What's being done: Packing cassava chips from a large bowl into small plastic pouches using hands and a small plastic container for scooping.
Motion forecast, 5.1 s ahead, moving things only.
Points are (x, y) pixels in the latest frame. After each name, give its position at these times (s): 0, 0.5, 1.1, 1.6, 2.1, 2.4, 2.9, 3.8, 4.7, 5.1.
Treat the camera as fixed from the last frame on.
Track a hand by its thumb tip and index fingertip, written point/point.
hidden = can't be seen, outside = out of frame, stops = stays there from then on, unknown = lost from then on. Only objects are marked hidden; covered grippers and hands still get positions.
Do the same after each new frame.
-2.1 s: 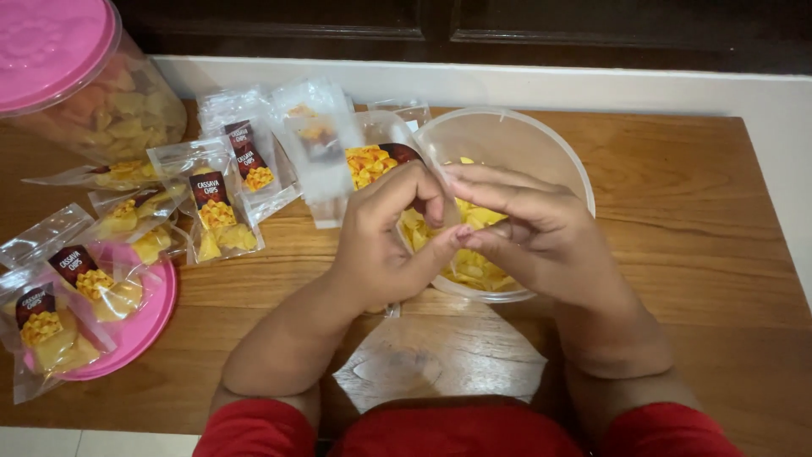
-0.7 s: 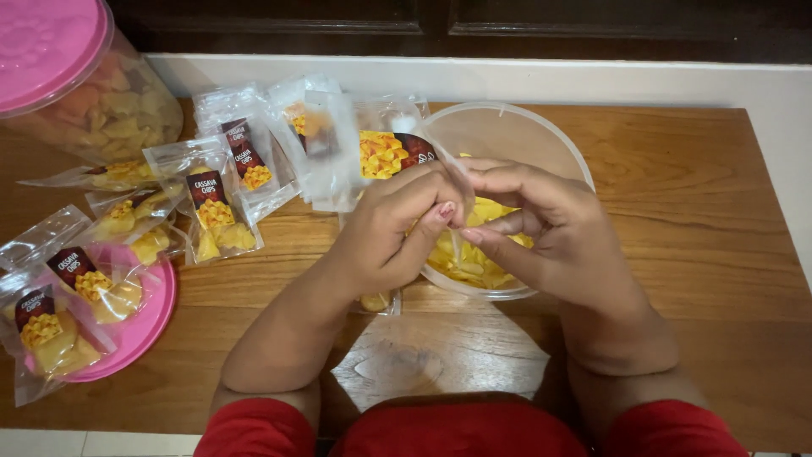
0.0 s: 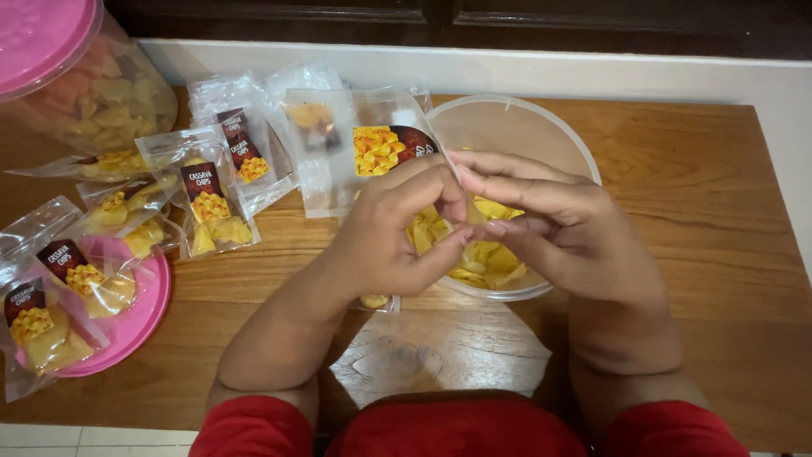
clear cassava chips pouch: (381, 150) (377, 150) (388, 149) (411, 143) (395, 135) (426, 155) (441, 208) (348, 267) (362, 243) (431, 175)
handful of yellow cassava chips: hidden hidden hidden hidden hidden hidden hidden hidden (494, 183) (525, 143)
left hand: (468, 224)/(451, 228) (457, 228)/(459, 221) (467, 222)/(456, 238) (476, 213)/(458, 219) (456, 206)/(443, 224) (523, 234)/(490, 253) (483, 203)/(490, 190) (392, 304)/(307, 196) (429, 309)/(350, 161) (464, 234)/(411, 126)
right hand: (490, 234)/(463, 180) (488, 231)/(460, 177) (466, 224)/(463, 174) (492, 211)/(536, 239) (518, 164)/(464, 189) (467, 198)/(475, 148) (505, 224)/(469, 195) (497, 223)/(465, 155) (495, 209)/(481, 182) (517, 154)/(530, 115)

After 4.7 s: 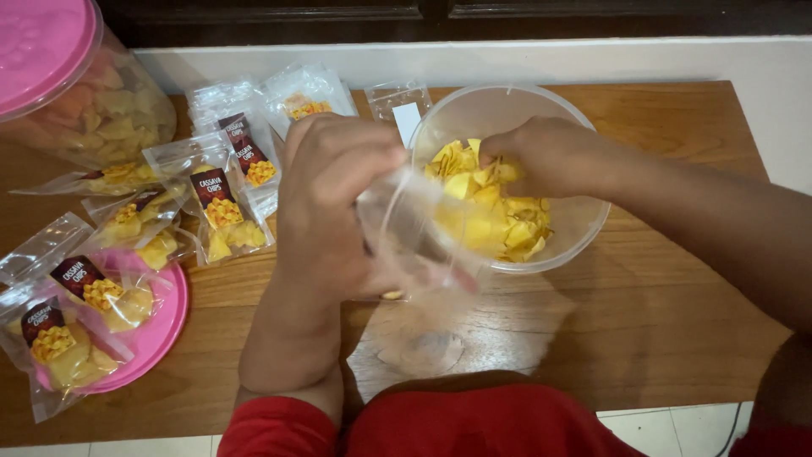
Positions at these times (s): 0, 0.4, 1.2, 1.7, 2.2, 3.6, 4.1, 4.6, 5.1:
clear cassava chips pouch: (412, 228) (452, 164) (463, 154) (465, 155) (476, 157) (473, 155) (311, 164) (336, 155) (421, 148)
handful of yellow cassava chips: (502, 170) (537, 128) (559, 52) (520, 94) (526, 132) hidden hidden hidden hidden
left hand: (475, 286)/(400, 152) (487, 218)/(430, 119) (511, 202)/(433, 107) (512, 202)/(434, 105) (513, 208)/(455, 111) (516, 215)/(457, 98) (233, 236)/(330, 48) (413, 225)/(330, 88) (480, 220)/(400, 92)
right hand: (505, 195)/(489, 171) (530, 139)/(540, 101) (559, 36)/(625, 10) (521, 96)/(540, 63) (525, 146)/(528, 96) (562, 102)/(541, 82) (525, 230)/(446, 159) (501, 212)/(447, 199) (497, 196)/(487, 180)

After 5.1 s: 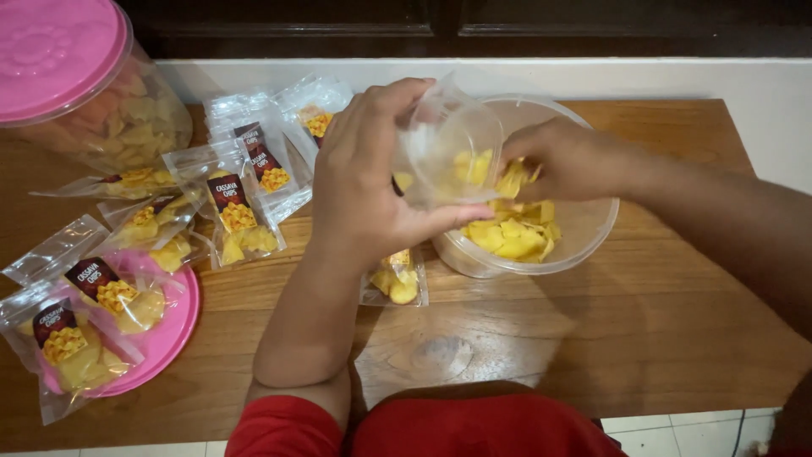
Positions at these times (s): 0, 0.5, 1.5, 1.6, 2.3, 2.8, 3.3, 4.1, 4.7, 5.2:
clear cassava chips pouch: (444, 150) (479, 162) (477, 139) (478, 138) (479, 148) (480, 152) (486, 160) (491, 169) (390, 135) (343, 167)
handful of yellow cassava chips: (515, 178) (529, 139) hidden hidden hidden hidden hidden hidden hidden hidden
handful of yellow cassava chips: hidden hidden hidden hidden hidden (577, 127) (534, 129) hidden hidden hidden
left hand: (498, 219)/(427, 97) (520, 219)/(468, 118) (522, 188)/(463, 89) (524, 190)/(464, 90) (522, 194)/(467, 94) (515, 198)/(466, 102) (520, 205)/(478, 112) (531, 219)/(500, 119) (413, 141)/(388, 49) (234, 104)/(373, 52)
right hand: (507, 201)/(498, 186) (528, 172)/(514, 128) (512, 211)/(509, 159) (512, 209)/(509, 161) (523, 203)/(512, 191) (576, 140)/(577, 111) (519, 154)/(522, 119) (542, 171)/(480, 173) (563, 65)/(545, 36) (505, 226)/(481, 203)

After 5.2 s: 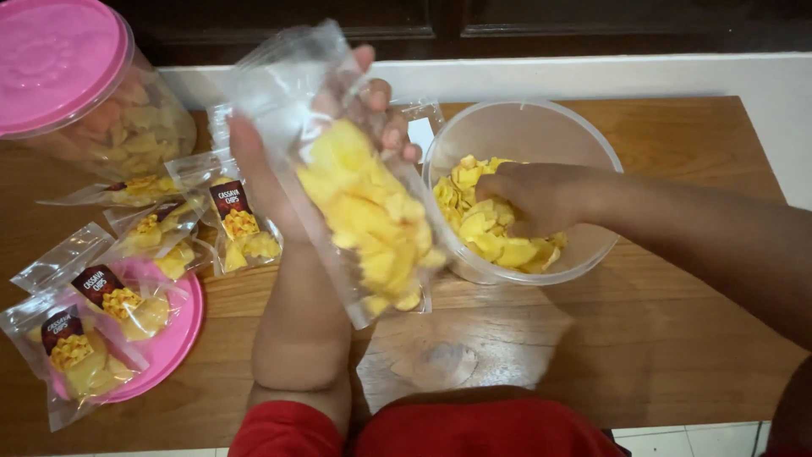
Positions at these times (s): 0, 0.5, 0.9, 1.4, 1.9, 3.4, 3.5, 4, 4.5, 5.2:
clear cassava chips pouch: (340, 178) (345, 139) (466, 164) (486, 176) (447, 256) (454, 349) (437, 338) (554, 227) (516, 251) (280, 267)
handful of yellow cassava chips: hidden (529, 189) (575, 121) hidden hidden hidden hidden hidden hidden hidden
left hand: (229, 116)/(369, 60) (424, 183)/(317, 62) (508, 217)/(464, 109) (523, 236)/(485, 121) (328, 228)/(431, 111) (451, 355)/(459, 328) (424, 352)/(431, 340) (561, 229)/(571, 180) (523, 233)/(550, 208) (231, 223)/(236, 241)
right hand: (510, 231)/(486, 207) (521, 192)/(515, 184) (592, 121)/(614, 90) (522, 199)/(492, 182) (623, 237)/(600, 196) (624, 240)/(631, 179) (611, 255)/(609, 192) (633, 216)/(608, 174) (562, 223)/(560, 220) (642, 369)/(620, 284)

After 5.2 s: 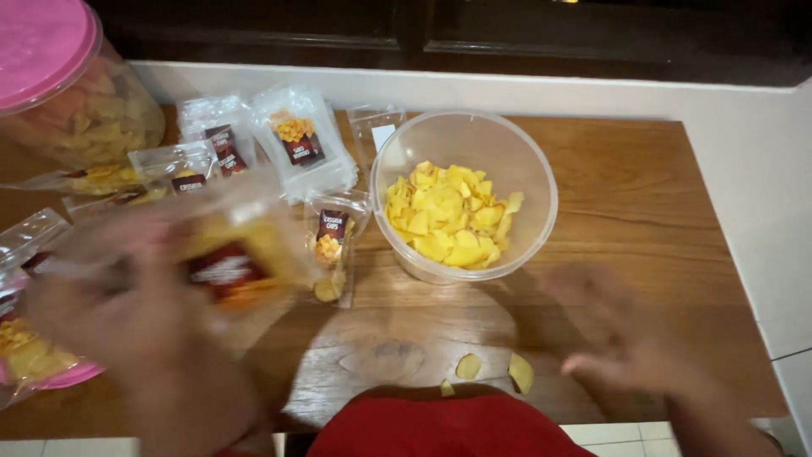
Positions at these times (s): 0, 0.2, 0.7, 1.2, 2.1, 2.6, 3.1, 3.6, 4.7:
clear cassava chips pouch: (216, 254) (137, 282) (199, 315) (188, 324) (194, 328) stops
clear cassava chips pouch: (298, 140) (298, 140) (298, 140) (298, 140) (298, 140) (299, 125) (259, 121) (245, 84) (430, 201)
few loose cassava chips: (495, 369) (495, 369) (468, 347) (509, 344) (567, 340) (579, 347) (574, 343) (579, 332) hidden
left hand: (166, 208)/(171, 225) (73, 247)/(85, 246) (153, 268)/(150, 267) (142, 273)/(96, 256) (313, 171)/(259, 145) (267, 140)/(260, 128) (212, 128)/(215, 127) (177, 99)/(185, 101) (507, 290)/(463, 249)
right hand: (564, 366)/(550, 287) (520, 412)/(516, 350) (476, 356)/(474, 338) (461, 326)/(452, 313) (564, 319)/(561, 319) (578, 309)/(567, 313) (582, 309)/(569, 308) (589, 289)/(587, 284) (482, 260)/(456, 171)

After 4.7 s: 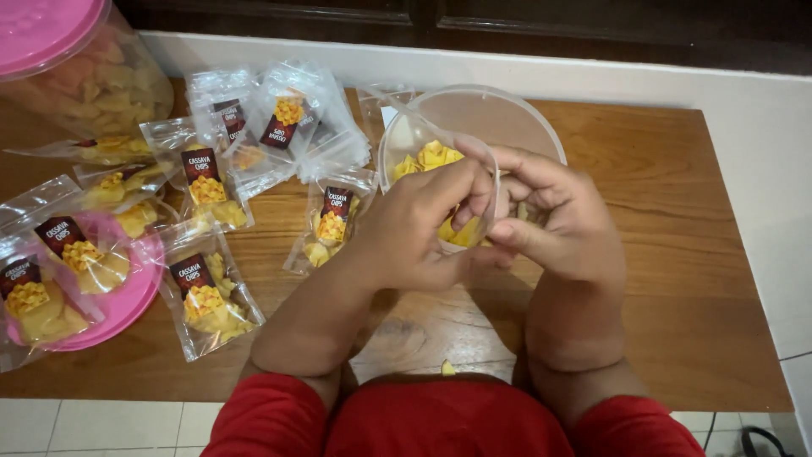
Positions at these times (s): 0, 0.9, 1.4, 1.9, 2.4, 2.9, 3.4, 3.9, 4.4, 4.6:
clear cassava chips pouch: (438, 171) (435, 155) (432, 139) (424, 121) (418, 130) (416, 120) (427, 114) (446, 113) (471, 119) (459, 114)
left hand: (512, 262)/(470, 220) (483, 246)/(464, 225) (476, 247)/(461, 227) (464, 206)/(457, 224) (469, 241)/(450, 235) (468, 218)/(458, 203) (507, 200)/(465, 165) (515, 196)/(494, 176) (523, 235)/(465, 188) (523, 232)/(459, 182)
right hand: (488, 231)/(465, 142) (498, 233)/(455, 150) (465, 236)/(454, 142) (469, 205)/(462, 131) (468, 216)/(444, 162) (466, 224)/(449, 204) (507, 183)/(480, 160) (536, 169)/(509, 147) (511, 197)/(493, 159) (517, 197)/(496, 160)

